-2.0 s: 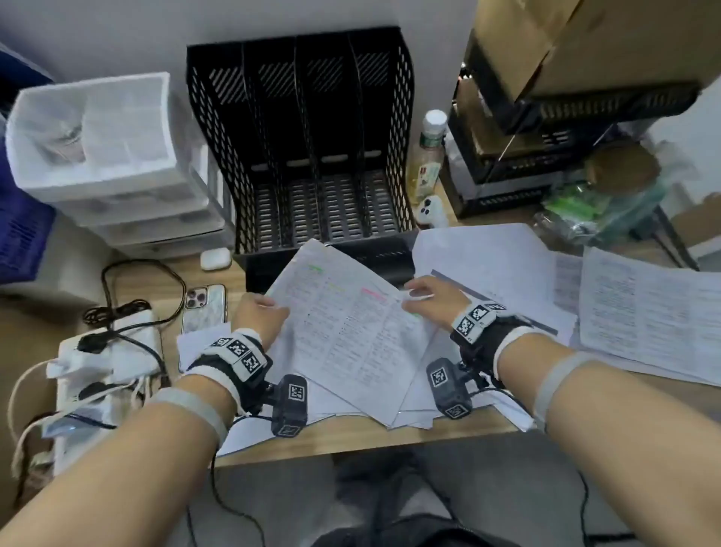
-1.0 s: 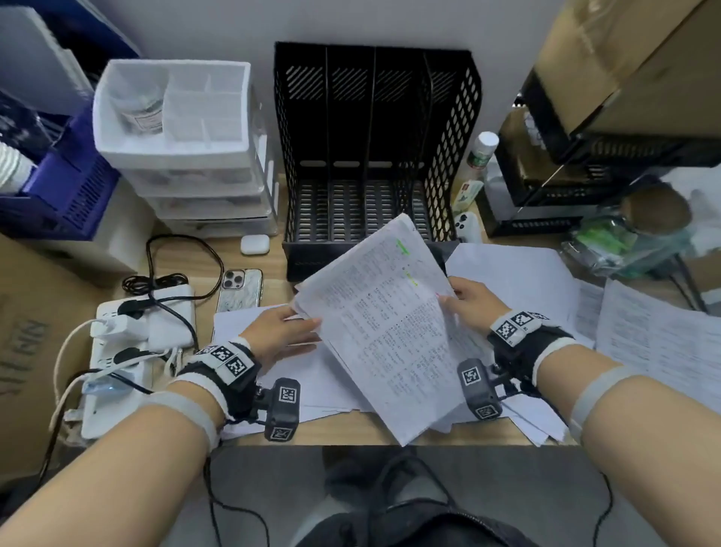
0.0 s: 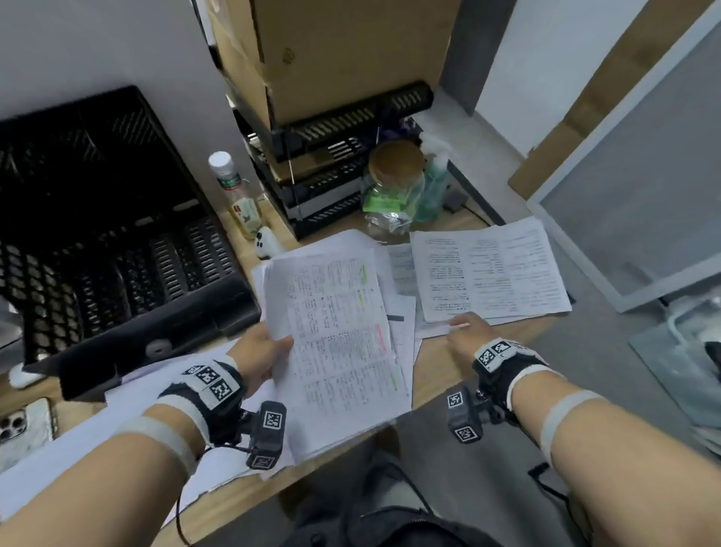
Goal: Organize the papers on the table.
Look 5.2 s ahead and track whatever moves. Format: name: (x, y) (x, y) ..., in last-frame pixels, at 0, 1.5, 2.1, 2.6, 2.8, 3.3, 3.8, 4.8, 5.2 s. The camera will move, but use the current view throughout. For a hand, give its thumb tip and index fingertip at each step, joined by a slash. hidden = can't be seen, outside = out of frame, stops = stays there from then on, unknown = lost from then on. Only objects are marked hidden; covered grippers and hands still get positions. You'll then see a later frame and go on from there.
stack of highlighted printed notes: (332, 344) (382, 304) (357, 336) (353, 350) (368, 356) (363, 340) (361, 342) (345, 324) (349, 328)
printed sheet with three text columns: (487, 271) (423, 216) (343, 236) hidden hidden hidden hidden hidden hidden
densely printed sheets with yellow highlights: hidden (461, 276) (461, 276) (461, 276) (461, 276) (461, 276) (461, 276) (452, 271) (462, 253)
left hand: (292, 342)/(305, 331) (344, 253)/(340, 248) (330, 334)/(332, 317) (285, 340)/(286, 330) (302, 363)/(302, 354) (306, 341)/(294, 328) (304, 344)/(304, 339) (292, 330)/(291, 325) (296, 337)/(298, 333)
right hand: (455, 335)/(450, 325) (485, 210)/(475, 207) (407, 332)/(400, 320) (433, 360)/(444, 363) (435, 335)/(437, 328) (415, 354)/(421, 337) (441, 336)/(446, 335) (498, 294)/(501, 288) (506, 280)/(492, 273)

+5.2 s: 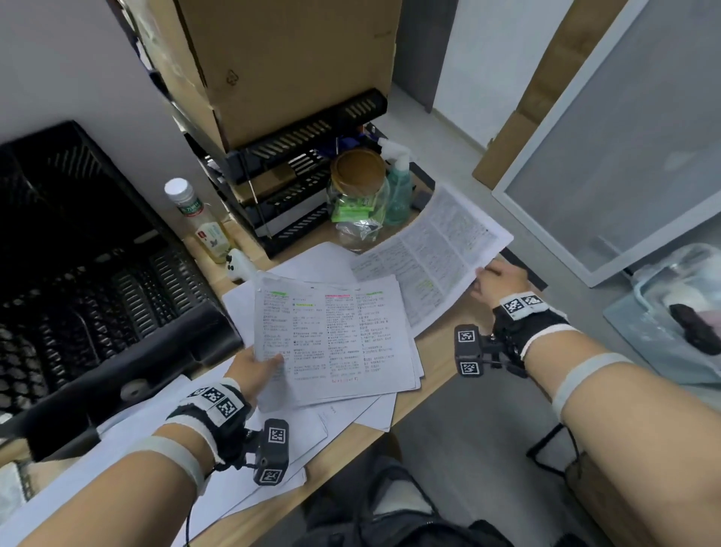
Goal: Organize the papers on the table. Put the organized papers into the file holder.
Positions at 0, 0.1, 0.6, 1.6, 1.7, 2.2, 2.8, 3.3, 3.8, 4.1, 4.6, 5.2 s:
stack of highlighted printed notes: (333, 341) (335, 345) (311, 371) (332, 339) (325, 315) (321, 313) (294, 294) (318, 322) (314, 315) (311, 309) (178, 299) outside
densely printed sheets with yellow highlights: (434, 254) (449, 245) (361, 310) hidden hidden hidden hidden hidden hidden hidden hidden hidden
left hand: (281, 358)/(282, 353) (280, 363)/(280, 357) (271, 369)/(278, 368) (259, 360)/(265, 347) (256, 348)/(260, 327) (253, 316)/(253, 319) (253, 308)/(247, 285) (274, 326)/(267, 312) (292, 341)/(284, 321) (275, 324)/(278, 315) (166, 357)/(175, 341) outside
right hand: (479, 275)/(465, 270) (500, 248)/(488, 252) (381, 243)/(379, 246) (395, 310)/(395, 297) (395, 300)/(393, 287) (384, 297)/(381, 288) (336, 290)/(331, 275) (347, 315)/(354, 329) (355, 329)/(347, 322) (348, 318)/(340, 311) (219, 277)/(221, 261) outside

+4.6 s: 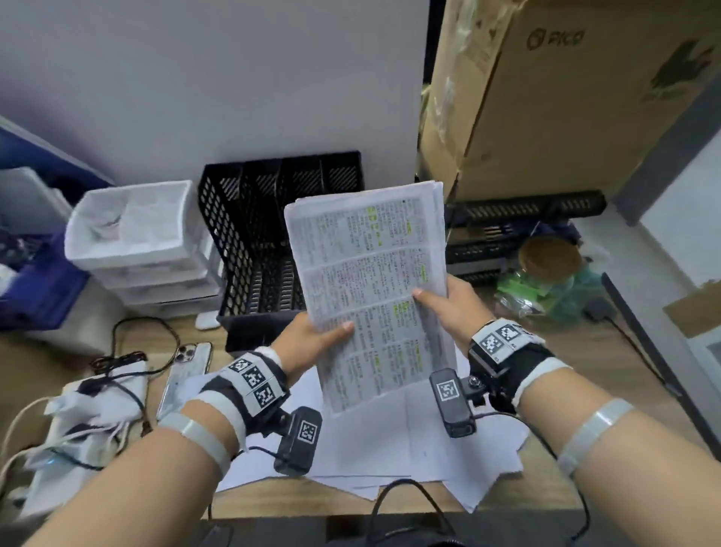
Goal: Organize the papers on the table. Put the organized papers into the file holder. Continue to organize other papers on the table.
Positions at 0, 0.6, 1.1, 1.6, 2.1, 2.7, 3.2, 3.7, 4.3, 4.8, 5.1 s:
stack of highlighted printed notes: (370, 293) (267, 218) (230, 208) (235, 204) (242, 216) (224, 224) (238, 250) stops
worksheet with small pictures: hidden hidden hidden hidden hidden hidden (301, 412) (301, 412) (305, 414) (320, 473) (331, 479)
left hand: (350, 329)/(358, 321) (257, 297)/(249, 232) (241, 316)/(202, 250) (240, 289)/(222, 249) (245, 286)/(227, 243) (230, 297)/(228, 270) (206, 366)/(201, 360) (201, 422)/(181, 407) (213, 399)/(214, 393) (254, 428)/(257, 420) (270, 458)/(275, 432)
right hand: (410, 291)/(413, 281) (252, 231)/(254, 225) (208, 226)/(212, 212) (212, 222)/(224, 214) (222, 234)/(231, 228) (195, 267)/(192, 235) (268, 350)/(260, 357) (370, 408)/(402, 368) (388, 378)/(377, 374) (408, 422)/(388, 419) (420, 451)/(393, 438)

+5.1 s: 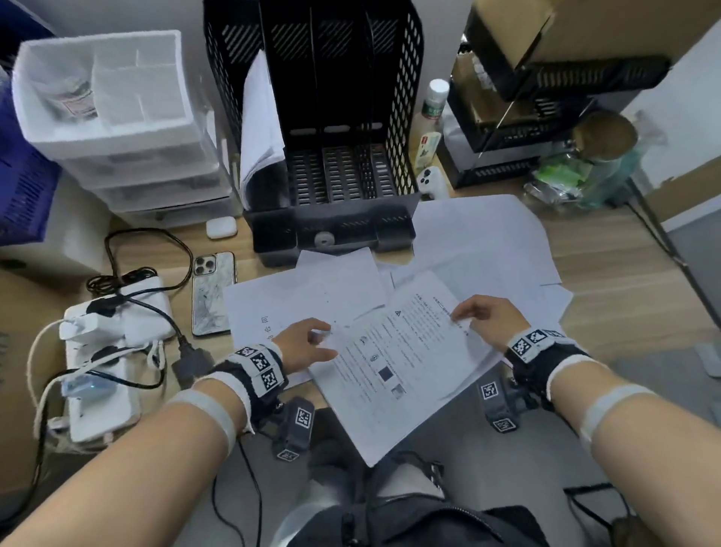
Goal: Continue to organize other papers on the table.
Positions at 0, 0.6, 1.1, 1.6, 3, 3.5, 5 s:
white document stack with title cover: (304, 299) (304, 299) (304, 299) (304, 299) (309, 299) (304, 308) (305, 330)
worksheet with small pictures: (400, 363) (398, 349) (372, 331) (401, 332) (513, 260) stops
left hand: (336, 353)/(329, 331) (363, 318)/(354, 313) (327, 309)/(323, 315) (287, 323)/(280, 314) (236, 276)/(240, 268) (231, 296)/(231, 284) (236, 314)/(246, 341)
right hand: (483, 329)/(456, 321) (463, 301)/(444, 273) (434, 306)/(428, 310) (450, 314)/(441, 309) (443, 350)/(434, 318) (447, 334)/(442, 320) (407, 314)/(383, 306)

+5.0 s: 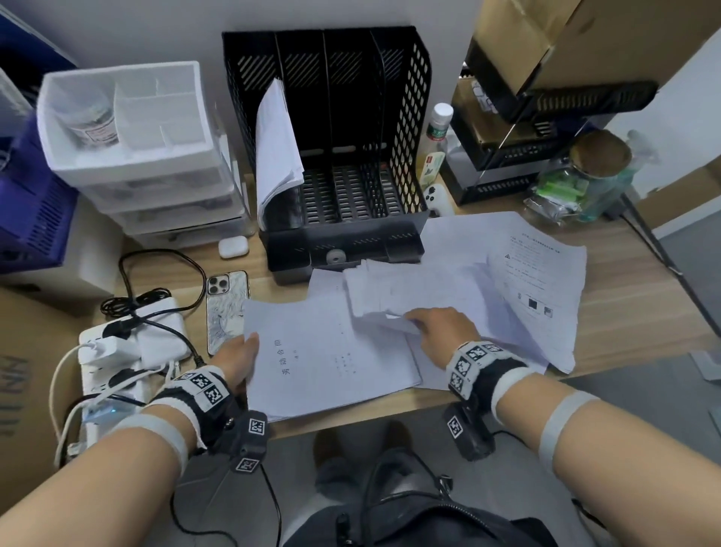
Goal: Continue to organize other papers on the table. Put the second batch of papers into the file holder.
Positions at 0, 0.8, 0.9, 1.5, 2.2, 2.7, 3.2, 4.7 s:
white document stack with title cover: (332, 350) (345, 364) (358, 380) (458, 346) (411, 360) (394, 361) (323, 300) (361, 279)
left hand: (254, 333)/(263, 360) (305, 335)/(311, 336) (323, 343)/(327, 348) (323, 337)/(320, 331) (348, 321)/(338, 334) (349, 332)/(347, 319) (290, 245)/(289, 234) (330, 299)/(328, 274)
right hand: (424, 329)/(399, 322) (386, 343)/(372, 292) (404, 344)/(395, 327) (507, 319)/(499, 321) (446, 322)/(431, 324) (431, 320)/(410, 316) (356, 260)/(368, 270) (385, 294)/(395, 272)

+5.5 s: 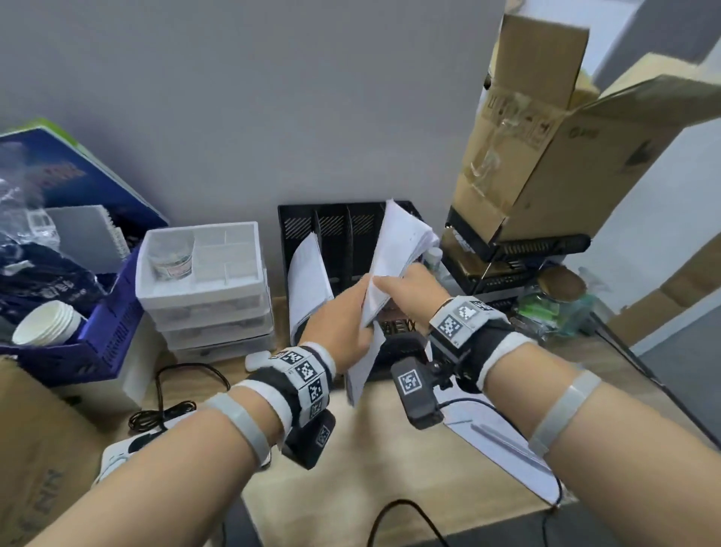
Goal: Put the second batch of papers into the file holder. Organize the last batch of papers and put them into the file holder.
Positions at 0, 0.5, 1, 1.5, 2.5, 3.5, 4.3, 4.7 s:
white document stack with title cover: (385, 282) (377, 263) (375, 243) (352, 234) (345, 288) stops
worksheet with small pictures: (513, 445) (513, 445) (513, 445) (513, 445) (513, 445) (537, 399) (512, 424) (489, 432)
loose plain white sheets: (467, 415) (467, 415) (467, 415) (467, 415) (467, 415) (462, 377) (412, 393) (400, 396)
left hand: (371, 320)/(381, 278) (362, 335)/(336, 289) (361, 320)/(344, 281) (364, 298)/(336, 262) (366, 320)/(375, 356) (453, 396)/(448, 401) (372, 403)/(384, 390) (378, 412)/(376, 405)
right hand: (377, 280)/(374, 282) (396, 257)/(390, 251) (386, 223)/(377, 221) (359, 239)/(354, 237) (398, 347)/(385, 344) (562, 436)/(587, 433) (563, 469)/(561, 473) (473, 509)/(472, 455)

